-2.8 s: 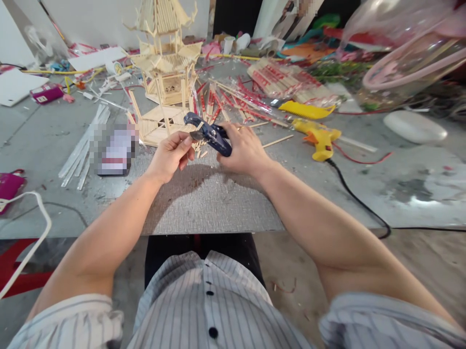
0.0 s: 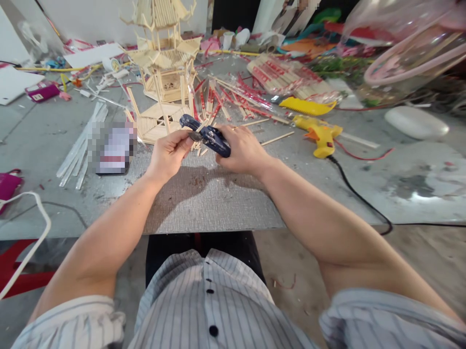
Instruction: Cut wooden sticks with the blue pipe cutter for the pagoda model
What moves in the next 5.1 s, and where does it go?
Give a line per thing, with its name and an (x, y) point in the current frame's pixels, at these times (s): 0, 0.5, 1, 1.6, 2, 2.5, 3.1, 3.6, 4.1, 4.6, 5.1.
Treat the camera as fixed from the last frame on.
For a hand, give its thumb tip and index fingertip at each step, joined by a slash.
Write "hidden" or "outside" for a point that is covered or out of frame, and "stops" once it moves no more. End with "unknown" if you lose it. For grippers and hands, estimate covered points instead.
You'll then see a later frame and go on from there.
left hand: (196, 138)/(191, 150) (195, 139)/(191, 151) (198, 141)/(187, 154) (195, 140)/(192, 148) (193, 140)/(188, 155) (194, 142)/(185, 157) (195, 142)/(179, 159) (194, 140)/(188, 150) (193, 142)/(192, 150) (193, 142)/(192, 152) (194, 142)/(191, 155)
right hand: (218, 156)/(208, 130) (219, 158)/(209, 133) (220, 157)/(213, 137) (218, 156)/(219, 144) (216, 156)/(210, 131) (217, 157)/(211, 132) (217, 156)/(212, 139) (217, 157)/(217, 144) (215, 156)/(210, 133) stops

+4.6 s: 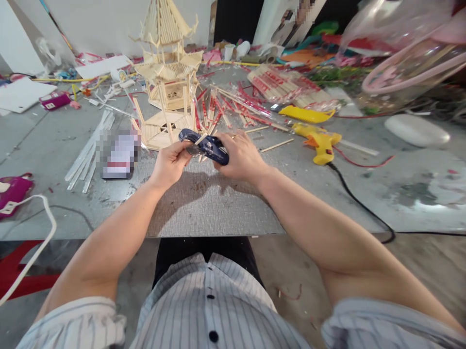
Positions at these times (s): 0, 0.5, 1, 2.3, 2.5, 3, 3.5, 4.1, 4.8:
blue pipe cutter: (207, 146) (208, 147) (208, 148) (210, 155) (215, 160) (233, 183) (230, 183) (234, 182) (221, 136)
wooden stick: (200, 140) (201, 140) (200, 141) (195, 145) (201, 149) (206, 167) (205, 168) (203, 166) (197, 149)
left hand: (195, 149)/(193, 159) (196, 149)/(192, 161) (195, 148)/(187, 164) (194, 150)/(192, 162) (199, 157)/(200, 167) (202, 173)/(200, 178) (200, 175)/(197, 180) (200, 169)/(198, 174) (191, 152)/(191, 151)
right hand: (216, 162)/(209, 139) (217, 162)/(210, 140) (217, 162)/(211, 142) (219, 170)/(221, 159) (223, 176)/(226, 171) (228, 192)/(233, 198) (227, 190)/(235, 197) (222, 190)/(228, 194) (217, 153)/(219, 127)

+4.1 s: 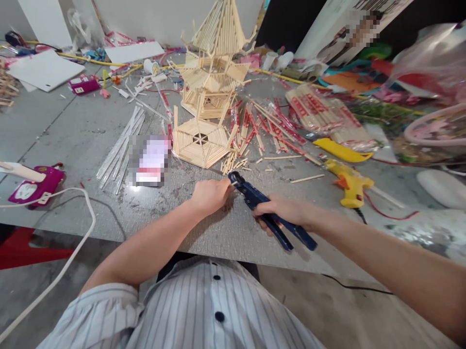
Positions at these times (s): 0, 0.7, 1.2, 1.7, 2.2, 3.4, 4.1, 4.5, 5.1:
blue pipe cutter: (268, 210) (262, 161) (247, 167) (244, 170) stops
wooden stick: (233, 183) (234, 169) (238, 165) (238, 168) (246, 162) (244, 166) stops
left hand: (231, 187)/(225, 189) (229, 171)/(227, 169) (229, 172)/(233, 175) (228, 176)/(235, 178) (238, 175)/(236, 180) (241, 173)/(228, 178) (241, 172)/(227, 182) (244, 175)/(227, 184) (239, 172)/(227, 185)
right hand: (253, 215)/(260, 221) (253, 176)/(263, 152) (250, 181)/(255, 152) (249, 184)/(251, 154) (249, 184)/(251, 154) (249, 185)/(250, 164) stops

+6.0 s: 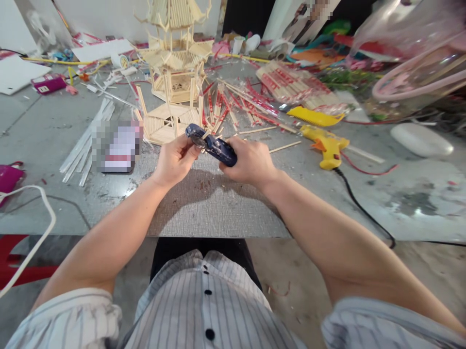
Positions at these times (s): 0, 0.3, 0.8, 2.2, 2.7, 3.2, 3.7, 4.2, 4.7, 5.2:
left hand: (206, 145)/(199, 153) (204, 143)/(198, 155) (203, 145)/(201, 157) (210, 150)/(197, 165) (205, 147)/(199, 158) (204, 145)/(197, 152) (203, 144)/(195, 158) (204, 144)/(195, 159) (201, 143)/(194, 158) (204, 143)/(196, 154)
right hand: (223, 164)/(224, 151) (222, 163)/(220, 142) (223, 163)/(218, 137) (223, 165)/(217, 141) (224, 165)/(222, 148) (224, 164)/(225, 150) (223, 164)/(219, 141) (222, 163)/(219, 141) (222, 164)/(221, 146) (223, 163)/(224, 151)

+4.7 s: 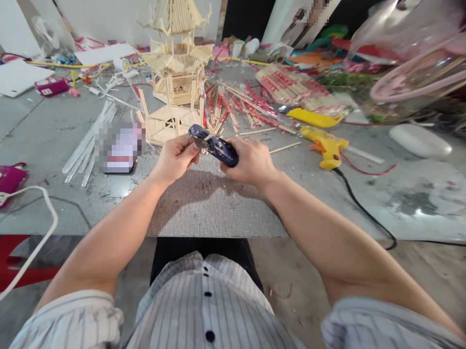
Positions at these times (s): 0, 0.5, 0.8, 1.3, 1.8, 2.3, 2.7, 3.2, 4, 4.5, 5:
right hand: (223, 165)/(222, 147) (224, 163)/(225, 152) (223, 163)/(218, 140) (223, 164)/(218, 138) (224, 163)/(218, 139) (225, 165)/(219, 140) (227, 166)/(216, 140) (226, 166)/(215, 138) (225, 166)/(218, 142) (226, 164)/(222, 151) (224, 164)/(219, 141)

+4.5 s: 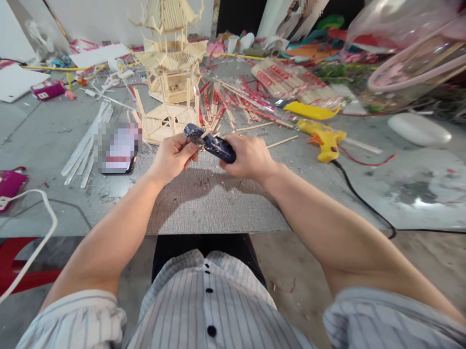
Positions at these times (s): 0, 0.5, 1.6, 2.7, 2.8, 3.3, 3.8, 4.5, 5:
blue pipe cutter: (212, 143) (211, 143) (213, 147) (213, 147) (213, 147) (242, 160) (244, 165) (242, 165) (239, 166)
wooden stick: (204, 136) (203, 135) (207, 141) (203, 140) (203, 139) (207, 141) (205, 147) (205, 147) hidden
left hand: (204, 142)/(194, 157) (202, 142)/(197, 152) (206, 148)/(192, 161) (206, 145)/(195, 158) (205, 145)/(195, 158) (201, 144)/(196, 153) (198, 148)/(194, 156) (198, 149)/(195, 155) (269, 176)/(268, 150)
right hand: (223, 161)/(219, 148) (221, 161)/(215, 138) (224, 165)/(211, 136) (225, 163)/(218, 147) (224, 163)/(220, 150) (231, 165)/(235, 167) (233, 170)/(236, 174) (231, 169)/(236, 177) unknown

